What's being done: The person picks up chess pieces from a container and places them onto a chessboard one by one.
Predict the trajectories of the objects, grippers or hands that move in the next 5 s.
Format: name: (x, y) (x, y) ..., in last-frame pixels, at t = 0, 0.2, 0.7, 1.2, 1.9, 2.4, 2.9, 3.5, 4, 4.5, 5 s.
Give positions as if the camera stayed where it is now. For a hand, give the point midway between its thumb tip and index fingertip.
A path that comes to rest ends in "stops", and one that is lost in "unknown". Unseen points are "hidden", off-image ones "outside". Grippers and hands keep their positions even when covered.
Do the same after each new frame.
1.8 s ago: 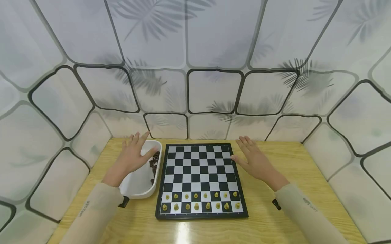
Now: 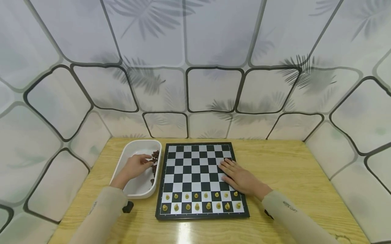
dark brown chess piece: hidden hidden hidden hidden hidden hidden (152, 164) (150, 158) (155, 148) (163, 143) (170, 143)
left hand: (153, 160) (152, 162) (151, 161) (152, 160) (153, 162) (152, 162) (152, 164) (152, 159) (156, 148) (163, 144) (171, 144)

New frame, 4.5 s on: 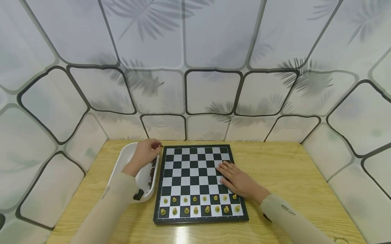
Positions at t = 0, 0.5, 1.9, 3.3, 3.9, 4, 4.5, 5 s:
dark brown chess piece: (161, 146) (168, 146) (178, 148) stops
left hand: (161, 146) (170, 146) (179, 150) (179, 151) (179, 147) (178, 145) (171, 142) (158, 145)

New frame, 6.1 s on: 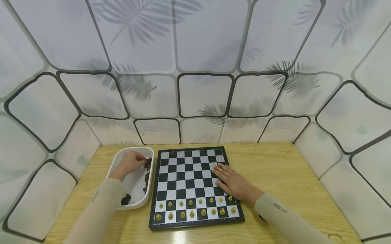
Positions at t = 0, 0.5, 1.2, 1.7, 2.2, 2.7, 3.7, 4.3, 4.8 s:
dark brown chess piece: hidden hidden (147, 159) (144, 155) (146, 148) (152, 146) (162, 150) (164, 151) (164, 152)
left hand: (145, 161) (147, 162) (147, 162) (144, 157) (147, 150) (153, 148) (163, 151) stops

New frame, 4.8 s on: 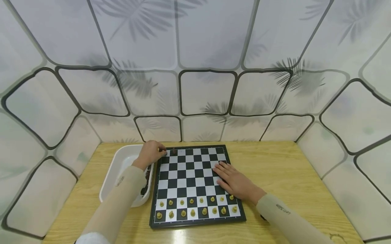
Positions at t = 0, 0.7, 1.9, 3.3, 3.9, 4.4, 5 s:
dark brown chess piece: hidden hidden hidden hidden (146, 160) (148, 150) (161, 144)
left hand: (166, 151) (165, 151) (146, 156) (147, 163) (147, 161) (148, 152) (162, 145)

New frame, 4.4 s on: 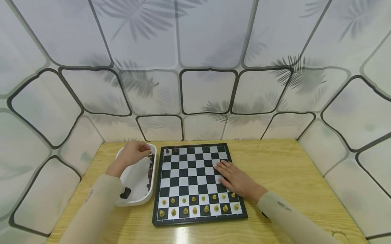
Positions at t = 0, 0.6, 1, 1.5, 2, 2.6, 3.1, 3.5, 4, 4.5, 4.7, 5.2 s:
dark brown chess piece: (150, 149) (163, 143) (176, 142) (184, 144) (197, 146) (208, 147) (216, 149) (217, 150) (220, 152) (222, 152) stops
left hand: (150, 151) (164, 144) (177, 145) (186, 147) (198, 148) (209, 148) (217, 150) (218, 150) (221, 152) stops

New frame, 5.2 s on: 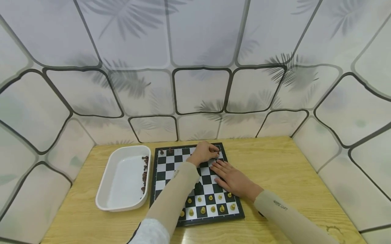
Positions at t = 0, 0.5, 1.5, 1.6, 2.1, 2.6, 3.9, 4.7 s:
left hand: (219, 153) (210, 142) (160, 142) (155, 143) (143, 150) (143, 156) (146, 158) (144, 160)

